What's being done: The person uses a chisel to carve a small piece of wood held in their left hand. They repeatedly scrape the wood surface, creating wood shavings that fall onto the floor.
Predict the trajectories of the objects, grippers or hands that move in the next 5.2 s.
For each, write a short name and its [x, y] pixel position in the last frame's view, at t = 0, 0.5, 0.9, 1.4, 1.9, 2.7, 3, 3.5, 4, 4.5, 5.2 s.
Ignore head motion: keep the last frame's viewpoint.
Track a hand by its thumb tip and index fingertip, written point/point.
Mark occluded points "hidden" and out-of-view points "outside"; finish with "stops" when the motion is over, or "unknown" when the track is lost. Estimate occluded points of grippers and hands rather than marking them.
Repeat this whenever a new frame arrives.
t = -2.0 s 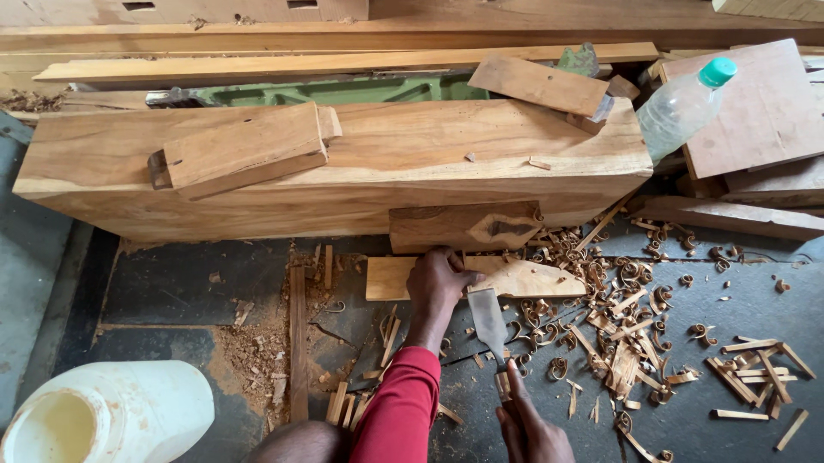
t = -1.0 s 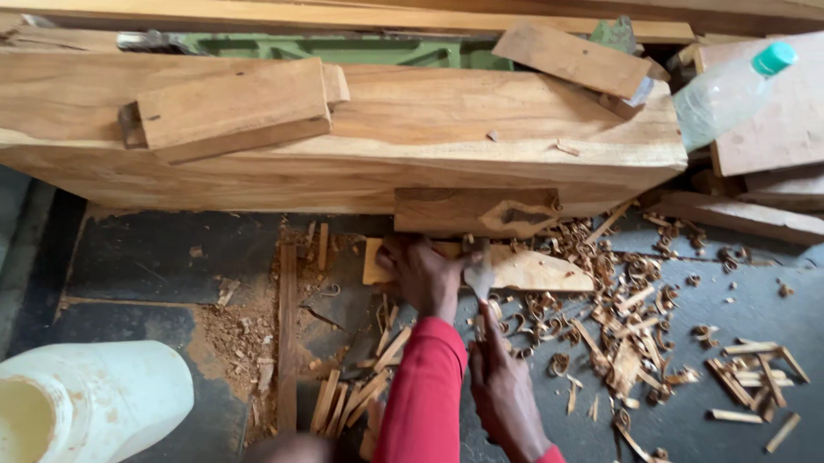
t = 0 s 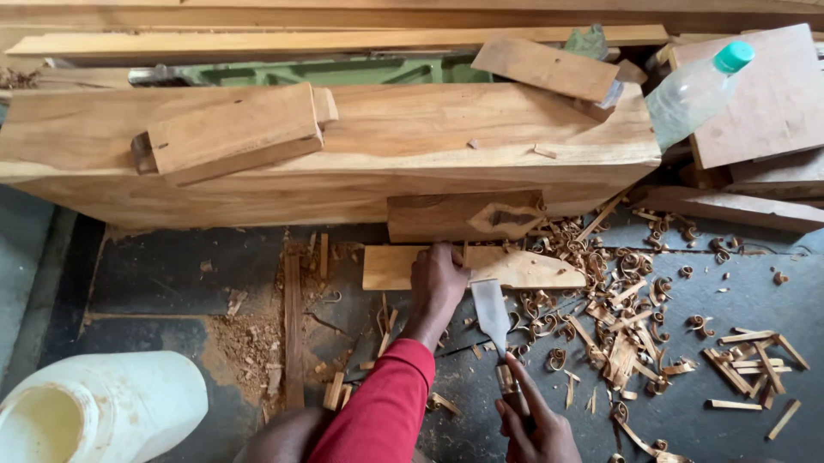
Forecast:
wide chisel with wooden handle: [503, 365] [511, 366] [511, 364] [500, 367] [496, 372] [507, 365] [507, 364] [498, 366] [499, 364] [492, 312] [547, 361]
small thin wooden peg: [465, 257] [467, 260] [467, 261] [469, 259] [471, 261] [470, 256] [474, 260] [474, 259] [479, 265] [481, 248] [470, 261]
left hand: [467, 269]/[457, 264] [471, 270]/[460, 267] [472, 271]/[459, 267] [478, 270]/[463, 270] [479, 271]/[463, 270] [470, 269]/[457, 265] [474, 267]/[469, 269] [476, 266]/[468, 269] [497, 316]/[447, 263] [484, 246]/[453, 243] [457, 265]/[461, 268]
right hand: [501, 406]/[515, 360] [507, 405]/[521, 356] [508, 406]/[523, 355] [497, 408]/[510, 356] [491, 411]/[507, 360] [502, 403]/[519, 356] [502, 403]/[518, 355] [495, 403]/[508, 356] [493, 397]/[511, 347] [480, 332]/[495, 292] [541, 398]/[565, 360]

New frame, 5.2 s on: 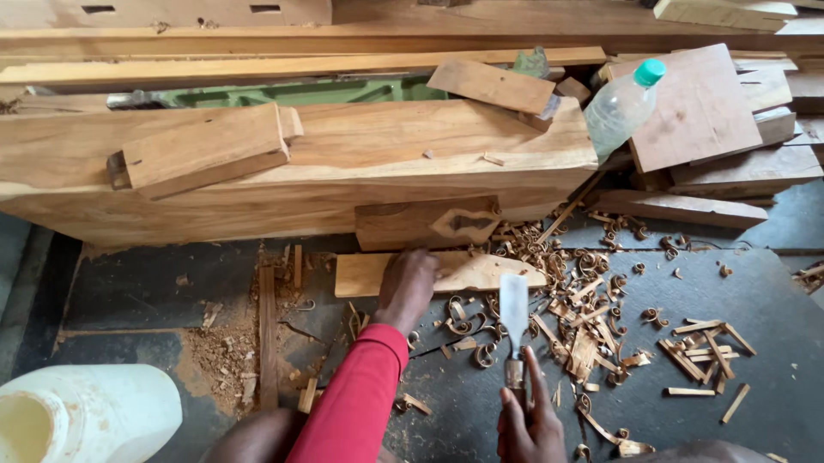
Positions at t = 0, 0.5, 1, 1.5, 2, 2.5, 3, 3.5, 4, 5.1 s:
wide chisel with wooden handle: [515, 363] [475, 362] [463, 371] [464, 355] [449, 325] [509, 371] [470, 368] [467, 364] [462, 343] [505, 366]
left hand: [430, 276]/[434, 279] [448, 270]/[434, 271] [452, 276]/[426, 268] [456, 303]/[412, 271] [440, 266]/[414, 264] [449, 268]/[434, 265] [451, 270]/[432, 271] [456, 318]/[420, 262] [458, 297]/[430, 288] [446, 267]/[437, 261]
right hand: [510, 398]/[532, 361] [474, 398]/[488, 351] [464, 400]/[476, 359] [462, 384]/[474, 346] [441, 343]/[453, 305] [507, 396]/[515, 361] [470, 395]/[480, 352] [467, 392]/[477, 349] [459, 366]/[472, 332] [504, 388]/[513, 355]

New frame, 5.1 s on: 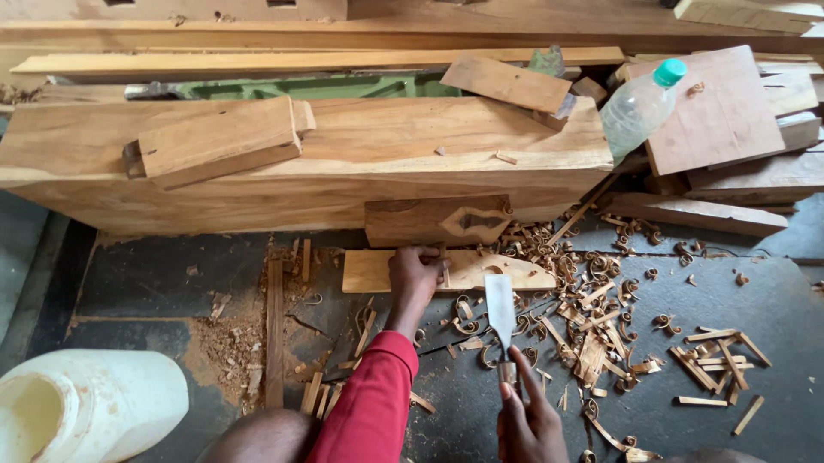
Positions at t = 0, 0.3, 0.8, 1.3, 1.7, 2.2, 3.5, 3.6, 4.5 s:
wide chisel with wooden handle: [507, 363] [492, 364] [486, 359] [476, 362] [474, 362] [474, 354] [539, 369] [542, 371] [492, 359]
left hand: [448, 262]/[439, 255] [448, 260]/[441, 255] [445, 256]/[444, 256] [454, 261]/[443, 256] [454, 259]/[447, 258] [467, 300]/[413, 249] [449, 260]/[450, 247] [445, 262]/[446, 265] [444, 260]/[437, 258]
right hand: [506, 384]/[515, 351] [491, 384]/[499, 355] [483, 385]/[494, 342] [477, 390]/[487, 346] [471, 387]/[484, 346] [470, 376]/[482, 336] [540, 386]/[550, 354] [540, 389]/[551, 356] [489, 383]/[499, 344]

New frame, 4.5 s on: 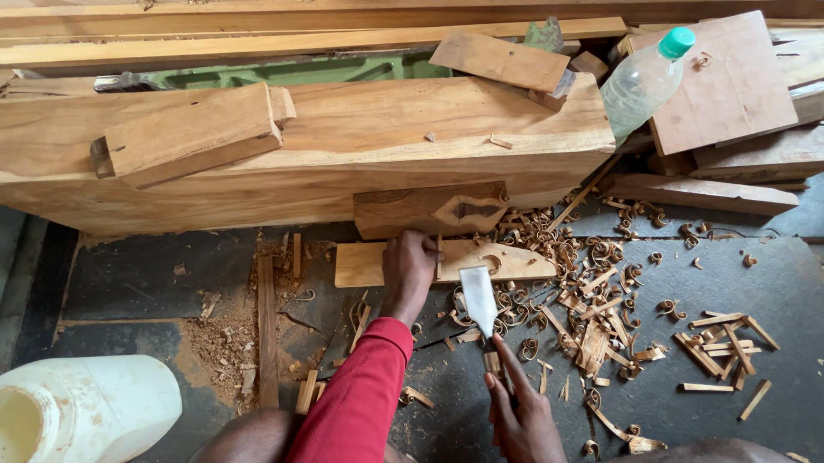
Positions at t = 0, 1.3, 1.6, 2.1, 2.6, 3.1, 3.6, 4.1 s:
wide chisel with wooden handle: [491, 351] [470, 346] [460, 303] [501, 330] [480, 351] [476, 352] [469, 338] [453, 300]
left hand: [440, 250]/[433, 248] [450, 265]/[425, 255] [451, 270]/[415, 256] [442, 252]/[428, 253] [451, 257]/[431, 259] [451, 261]/[431, 262] [456, 292]/[429, 279] [442, 246]/[423, 247]
right hand: [487, 376]/[497, 335] [470, 371]/[481, 327] [455, 324]/[467, 287] [498, 353]/[509, 316] [476, 377]/[484, 340] [477, 378]/[483, 335] [464, 362]/[479, 323] [449, 321]/[460, 285]

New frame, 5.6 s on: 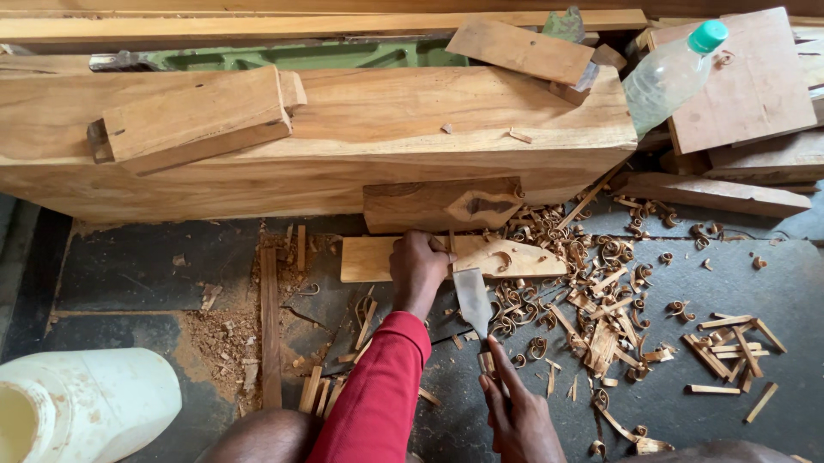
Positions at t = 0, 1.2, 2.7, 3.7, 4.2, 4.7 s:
wide chisel with wooden handle: [485, 351] [467, 305] [486, 352] [535, 339] [503, 345] [487, 349]
left hand: [454, 254]/[441, 256] [448, 239]/[432, 241] [474, 295]/[429, 252] [457, 250]/[438, 244] [450, 250]/[443, 246] [452, 249]/[445, 248]
right hand: [482, 379]/[495, 340] [467, 326]/[480, 293] [482, 379]/[495, 332] [528, 357]/[546, 325] [497, 371]/[514, 331] [481, 377]/[496, 333]

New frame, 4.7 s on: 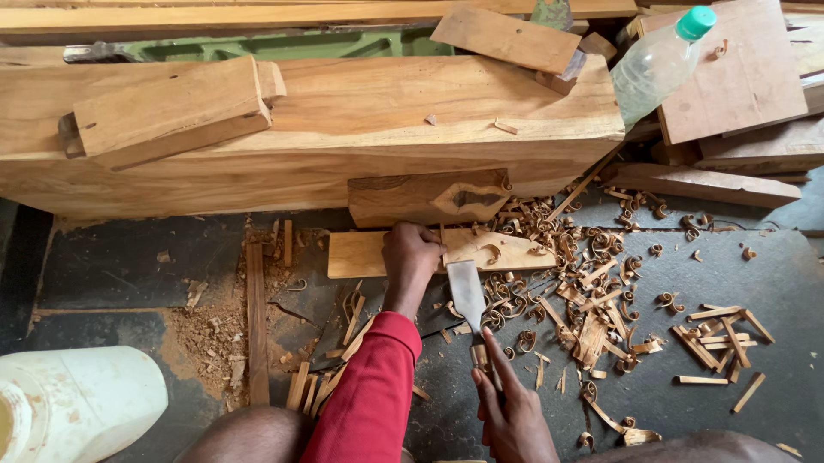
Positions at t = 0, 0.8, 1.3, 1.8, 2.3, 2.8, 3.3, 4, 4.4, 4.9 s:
wide chisel with wooden handle: [479, 345] [473, 336] [466, 309] [497, 316] [505, 334] [502, 339] [502, 339] [506, 337] stops
small thin wooden peg: [443, 244] [443, 241] [447, 237] [443, 249] [477, 316] [540, 383] hidden hidden hidden hidden
small flat wooden stick: hidden hidden hidden hidden hidden hidden hidden [339, 337] [346, 323] [392, 285]
left hand: [443, 244]/[436, 243] [459, 278]/[429, 271] [459, 247]/[427, 246] [432, 240]/[420, 236] [473, 336]/[463, 331] [545, 425]/[542, 397] [357, 347]/[355, 336] [352, 313]/[336, 297] [358, 308]/[343, 305] [391, 272]/[385, 268]
right hand: [472, 373]/[488, 328] [469, 368]/[484, 325] [462, 329]/[474, 290] [480, 330]/[498, 295] [514, 343]/[512, 304] [559, 374]/[546, 358] [612, 327]/[621, 296] [504, 387]/[516, 335] [499, 388]/[513, 333] [506, 385]/[519, 336]

